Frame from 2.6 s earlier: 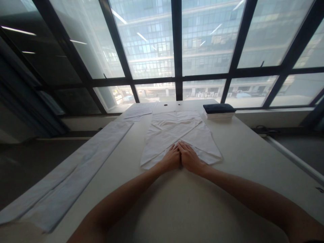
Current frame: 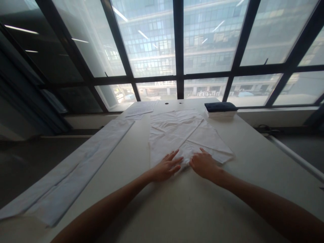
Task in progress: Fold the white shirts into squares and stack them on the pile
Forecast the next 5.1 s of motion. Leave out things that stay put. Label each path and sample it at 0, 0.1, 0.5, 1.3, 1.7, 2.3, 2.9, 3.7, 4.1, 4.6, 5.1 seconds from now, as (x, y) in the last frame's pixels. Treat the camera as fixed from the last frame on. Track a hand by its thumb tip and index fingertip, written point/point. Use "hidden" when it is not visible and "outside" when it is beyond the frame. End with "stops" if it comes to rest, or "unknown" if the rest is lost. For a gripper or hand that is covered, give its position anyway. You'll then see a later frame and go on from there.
white shirt: (183, 137) (184, 138) (184, 140) (186, 144) (185, 143) (185, 144) (184, 145) (180, 148) (179, 138) stops
left hand: (181, 168)/(184, 158) (186, 175)/(191, 165) (165, 148)/(168, 142) (173, 178)/(174, 163) (158, 138)/(158, 134) (153, 155)/(154, 148) (141, 177)/(154, 169) (127, 171)/(130, 170) (126, 152)/(126, 153) (140, 139)/(136, 144) (139, 141)/(137, 139)
right hand: (192, 160)/(192, 163) (196, 158)/(196, 161) (194, 155)/(192, 144) (212, 153)/(207, 143) (213, 155)/(215, 146) (220, 146)/(216, 139) (227, 142)/(218, 140) (234, 166)/(229, 168) (231, 147)/(230, 147) (218, 135)/(218, 136) (218, 138)/(219, 138)

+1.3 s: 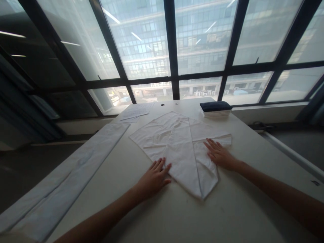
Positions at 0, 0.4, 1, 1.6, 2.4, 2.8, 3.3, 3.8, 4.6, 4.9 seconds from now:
white shirt: (182, 145) (182, 144) (182, 145) (180, 147) (176, 150) (175, 140) stops
left hand: (170, 181)/(171, 166) (155, 141)/(155, 137) (150, 159)/(150, 151) (138, 182)/(150, 172) (123, 177)/(126, 175) (121, 157)/(121, 158) (136, 142)/(132, 148) (136, 144)/(133, 142) (171, 149)/(170, 141) (144, 152)/(142, 145)
right hand: (209, 153)/(204, 144) (211, 155)/(211, 146) (217, 146)/(212, 139) (224, 142)/(214, 140) (231, 165)/(226, 168) (227, 146)/(226, 147) (214, 135)/(214, 136) (215, 138)/(216, 137) (180, 151)/(179, 142) (198, 147)/(198, 139)

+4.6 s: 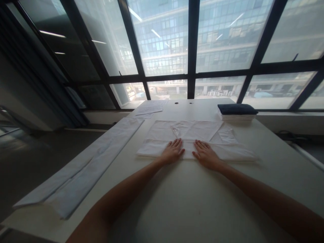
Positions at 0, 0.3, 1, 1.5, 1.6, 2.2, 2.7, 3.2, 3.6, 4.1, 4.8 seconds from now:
white shirt: (191, 140) (189, 141) (189, 141) (187, 141) (188, 141) (191, 141) (190, 144) (188, 145) (188, 146) (190, 156) (190, 157)
left hand: (184, 149)/(183, 141) (156, 148)/(155, 141) (145, 145)/(143, 140) (141, 147)/(141, 141) (144, 145)/(145, 139) (180, 155)/(184, 146) (195, 158)/(199, 148) (197, 159)/(201, 149) (198, 161)/(201, 152) (194, 184)/(200, 168) (159, 129)/(156, 127)
right hand: (193, 153)/(192, 143) (214, 151)/(213, 142) (222, 151)/(221, 143) (222, 151)/(220, 143) (222, 150)/(219, 142) (210, 162)/(204, 150) (200, 159)/(195, 148) (230, 143)/(228, 136) (217, 151)/(212, 142) (222, 167)/(215, 155) (220, 130)/(218, 127)

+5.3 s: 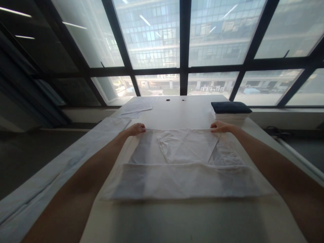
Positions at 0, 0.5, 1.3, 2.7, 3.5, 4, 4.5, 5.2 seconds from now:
white shirt: (183, 163) (183, 160) (183, 168) (183, 166) (181, 166) (180, 166) (178, 166) (176, 166)
left hand: (145, 131)/(143, 131) (137, 125)/(135, 126) (129, 165)/(130, 167) (174, 152)/(175, 143) (136, 154)/(136, 145) (165, 156)/(166, 144) (198, 163)/(201, 160) (203, 172)/(204, 158)
right hand: (210, 132)/(211, 131) (217, 127)/(218, 128) (229, 154)/(227, 156) (186, 153)/(187, 143) (230, 142)/(230, 137) (215, 141)/(213, 135) (203, 155)/(200, 147) (215, 148)/(214, 140)

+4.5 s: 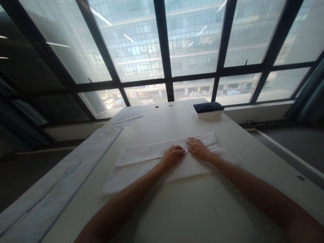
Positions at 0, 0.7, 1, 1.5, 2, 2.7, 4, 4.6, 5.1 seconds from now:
white shirt: (170, 161) (168, 162) (170, 161) (169, 161) (167, 161) (159, 163) (156, 164) stops
left hand: (184, 155)/(187, 153) (188, 160)/(190, 150) (188, 160)/(189, 150) (188, 159)/(190, 149) (188, 160)/(190, 150) (182, 144)/(181, 144) (183, 166)/(185, 155) (177, 150)/(177, 142) (179, 155)/(183, 151)
right hand: (189, 148)/(187, 143) (199, 142)/(198, 136) (215, 132)/(214, 132) (212, 144)/(214, 144) (207, 136)/(203, 133) (186, 139)/(184, 139) (191, 170)/(183, 155) (185, 176)/(179, 175) (191, 162)/(187, 152)

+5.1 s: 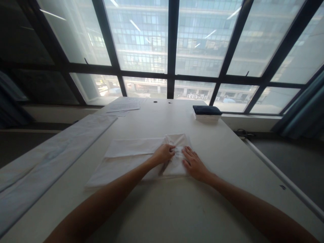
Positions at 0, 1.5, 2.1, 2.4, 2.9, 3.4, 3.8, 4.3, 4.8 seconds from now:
left hand: (174, 153)/(177, 150) (172, 149)/(170, 140) (172, 149)/(171, 141) (161, 139)/(162, 132) (162, 144)/(169, 136) (164, 144)/(167, 137) (157, 145)/(156, 138) (110, 155)/(109, 150) (113, 156)/(109, 161)
right hand: (184, 161)/(182, 151) (181, 140)/(183, 134) (180, 161)/(180, 148) (182, 159)/(181, 148) (174, 145)/(175, 139) (167, 148)/(168, 140) (166, 150)/(167, 141) stops

